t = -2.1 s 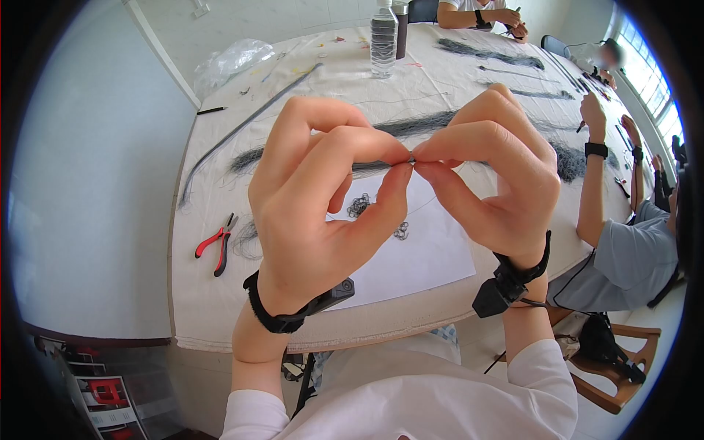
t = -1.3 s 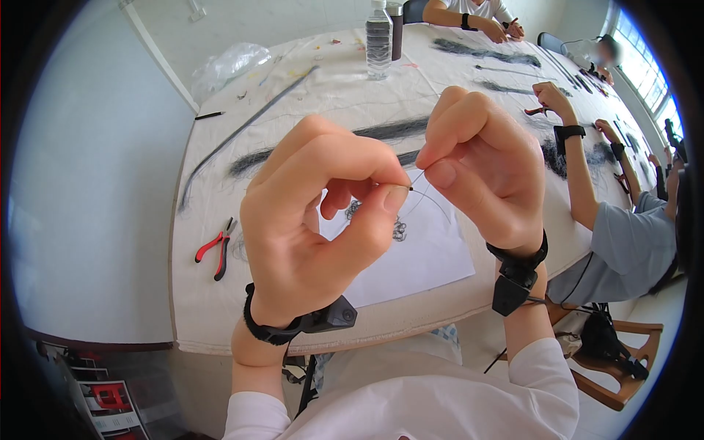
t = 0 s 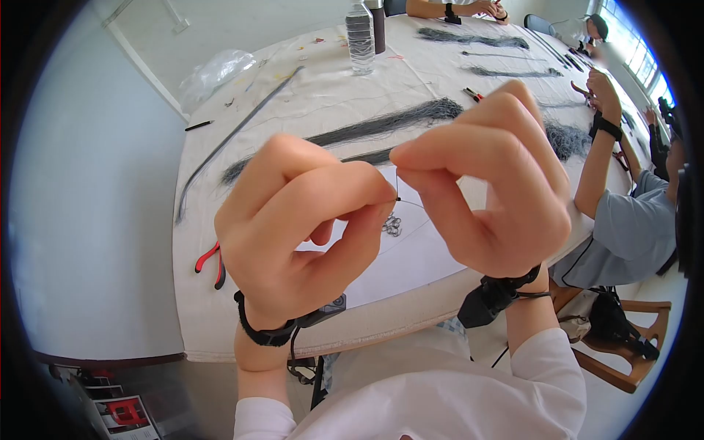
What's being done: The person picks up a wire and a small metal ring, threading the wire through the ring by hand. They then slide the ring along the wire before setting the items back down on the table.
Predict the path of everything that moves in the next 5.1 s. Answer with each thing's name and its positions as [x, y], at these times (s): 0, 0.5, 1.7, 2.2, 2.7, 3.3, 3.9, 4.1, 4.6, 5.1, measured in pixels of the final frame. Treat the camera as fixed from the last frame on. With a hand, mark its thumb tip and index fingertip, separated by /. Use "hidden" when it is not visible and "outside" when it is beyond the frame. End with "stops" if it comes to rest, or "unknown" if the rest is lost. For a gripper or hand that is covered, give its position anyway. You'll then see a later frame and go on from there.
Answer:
small dark metal hook ring: [397, 199] [369, 182] [367, 160] [393, 180] [417, 199] [385, 191] [401, 193] [406, 193] [418, 195] [386, 180]
thin gray wire strand: [418, 206] [377, 185] [399, 168] [429, 233] [436, 207] [412, 193] [426, 236] [436, 224] [437, 200] [407, 196]
left hand: [368, 194]/[365, 188] [346, 185]/[340, 179] [343, 165]/[344, 160] [379, 191]/[386, 181] [377, 195]/[388, 190] [365, 193]/[357, 188] [378, 197]/[387, 184] [384, 197]/[395, 184] [380, 192]/[381, 189] [356, 179]/[357, 172]
right hand: [416, 162]/[416, 152] [386, 183]/[388, 184] [409, 214]/[385, 188] [432, 189]/[433, 158] [436, 166]/[444, 158] [415, 227]/[413, 204] [422, 215]/[432, 180] [427, 196]/[433, 161] [416, 163]/[416, 149] [409, 200]/[399, 200]

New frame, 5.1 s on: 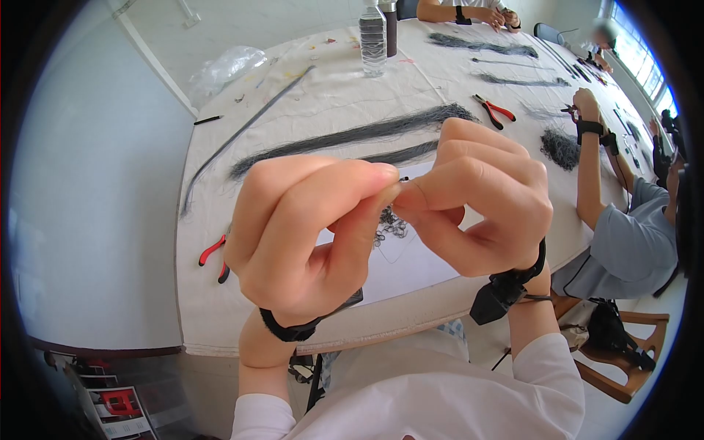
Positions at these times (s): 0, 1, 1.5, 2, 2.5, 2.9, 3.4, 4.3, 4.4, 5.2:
small dark metal hook ring: [403, 179] [434, 203] [415, 194] [422, 195] [439, 218] [426, 212] [420, 220] [432, 217] [425, 214] [426, 215]
thin gray wire strand: [421, 196] [450, 206] [398, 257] [440, 202] [452, 220] [448, 217] [433, 224] [416, 259] [420, 248] [415, 262]
left hand: [373, 177]/[377, 170] [409, 202]/[408, 198] [391, 192]/[391, 185] [395, 189]/[401, 186] [419, 216]/[418, 209] [412, 212]/[410, 202] [403, 214]/[404, 209] [422, 220]/[414, 207] [418, 215]/[410, 204] [417, 215]/[410, 205]
right hand: [421, 201]/[413, 199] [430, 163]/[435, 150] [424, 203]/[423, 198] [433, 226]/[442, 215] [432, 181]/[441, 173] [425, 192]/[425, 184] [406, 242]/[435, 238] [420, 195]/[428, 174] [419, 201]/[424, 180] [448, 216]/[457, 201]

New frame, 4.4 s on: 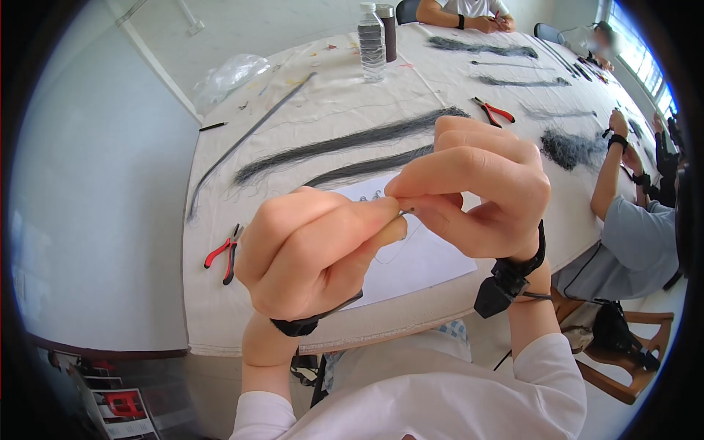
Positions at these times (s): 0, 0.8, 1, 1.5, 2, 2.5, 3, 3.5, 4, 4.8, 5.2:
small dark metal hook ring: [406, 211] [409, 214] [420, 219] [396, 209] [405, 226] [400, 214] [394, 203] [388, 191] [417, 222] [387, 185] [389, 188]
thin gray wire strand: [403, 244] [399, 258] [430, 230] [385, 256] [434, 229] [405, 255] [401, 210] [414, 192] [431, 221] [411, 191] [409, 230]
left hand: [402, 213]/[389, 202] [402, 214]/[392, 204] [399, 218]/[394, 213] [381, 212]/[366, 206] [398, 220]/[386, 210] [397, 204]/[395, 199] [379, 192]/[379, 194] [362, 191]/[357, 189] [382, 211]/[381, 214] [355, 182]/[355, 181] [380, 199]/[387, 198]
right hand: [404, 201]/[406, 180] [432, 214]/[434, 198] [427, 200]/[431, 184] [402, 211]/[402, 201] [412, 236]/[424, 240] [414, 187]/[418, 186] [408, 184]/[412, 178] [396, 213]/[400, 214] [409, 196]/[417, 177] [399, 225]/[395, 215] [416, 192]/[421, 174]

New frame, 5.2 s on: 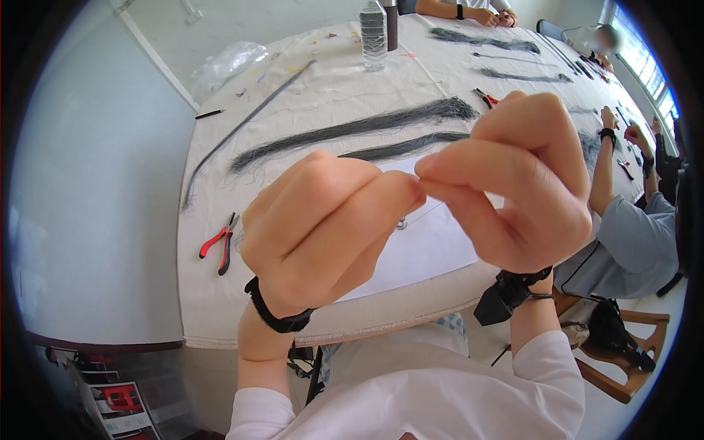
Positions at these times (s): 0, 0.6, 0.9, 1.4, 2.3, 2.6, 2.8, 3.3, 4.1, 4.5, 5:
small dark metal hook ring: [402, 172] [406, 178] [393, 168] [416, 178] [401, 180] [393, 178] [403, 179] [344, 164] [382, 168] [395, 174] [376, 174]
thin gray wire strand: [420, 218] [429, 179] [410, 174] [419, 213] [420, 183] [426, 177] [434, 176] [443, 98] [404, 189] [410, 167] [463, 129]
left hand: [388, 185]/[398, 183] [374, 175]/[367, 173] [369, 166]/[364, 162] [382, 173]/[388, 172] [365, 184]/[366, 184] [358, 184]/[359, 184] [369, 182]/[369, 180] [320, 175]/[315, 166] [360, 175]/[350, 166] [362, 181]/[359, 170] [343, 187]/[338, 174]
right hand: [427, 178]/[436, 158] [410, 185]/[408, 165] [407, 207]/[406, 190] [439, 157]/[437, 155] [459, 199]/[449, 171] [436, 184]/[427, 166] [434, 174]/[429, 164] [543, 58]/[543, 54] [436, 180]/[422, 160] [437, 166]/[435, 153] [558, 80]/[560, 70]

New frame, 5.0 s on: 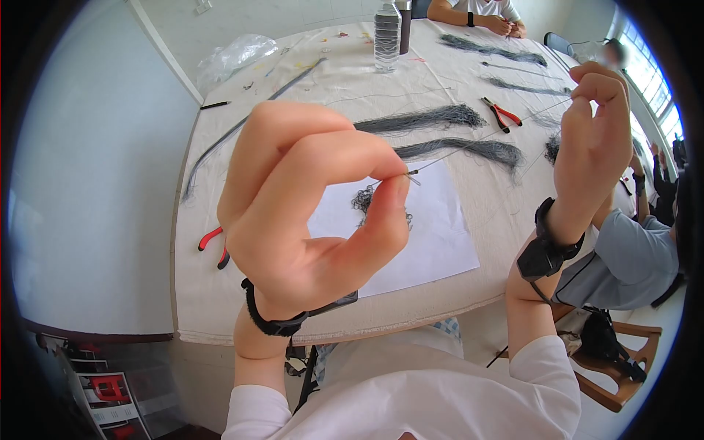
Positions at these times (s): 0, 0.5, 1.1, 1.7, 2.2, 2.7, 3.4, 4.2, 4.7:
small dark metal hook ring: [411, 173] [439, 185] [438, 179] [433, 169] [420, 162] [423, 198] [433, 209] [422, 191] [417, 186]
thin gray wire strand: [489, 136] [517, 140] [458, 165] [468, 153] [457, 159] [464, 175] [476, 183] [470, 170] [476, 168]
left hand: [376, 183]/[376, 169] [397, 192]/[400, 179] [407, 181]/[397, 172] [402, 168]/[394, 162] [392, 156]/[389, 163] [399, 200]/[390, 208] [406, 211]/[403, 220] [403, 191]/[406, 211] [395, 189]/[392, 206]
right hand: [573, 98]/[576, 89] [598, 92]/[597, 81] [557, 96]/[556, 66] [495, 153]/[494, 136] [522, 160]/[490, 184] [540, 112]/[533, 169] [555, 122]/[538, 169] [581, 119]/[559, 173] [601, 137]/[581, 163]

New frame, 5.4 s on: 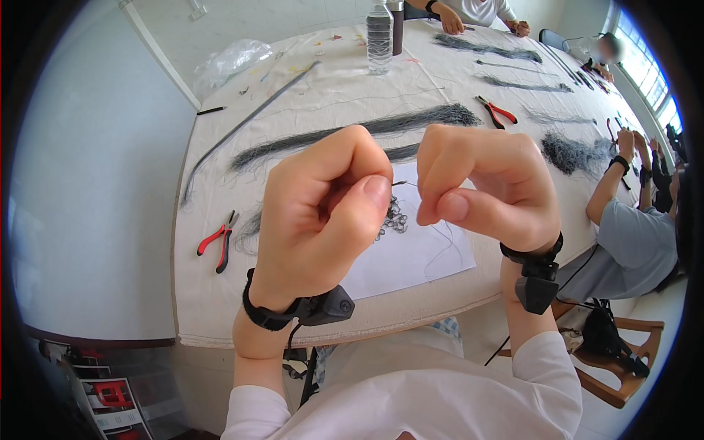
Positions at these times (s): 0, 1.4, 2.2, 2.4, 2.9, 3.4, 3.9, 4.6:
thin gray wire strand: [440, 229] [433, 105] [363, 121] [356, 123] hidden hidden hidden hidden
thin gray wire strand: hidden hidden hidden hidden hidden [342, 159] [344, 138] [429, 184]
left hand: [376, 184]/[371, 202] [377, 143]/[389, 162] [251, 134]/[255, 132] [239, 137]/[239, 133] [328, 149]/[328, 149] [327, 158]/[334, 157] [328, 161]/[331, 162] [357, 182]/[359, 179]
right hand: [450, 203]/[439, 199] [493, 70]/[492, 65] [477, 113]/[477, 111] [470, 109]/[470, 106] [389, 139]/[387, 137] [355, 146]/[354, 146] [351, 98]/[348, 97] [443, 163]/[444, 160]

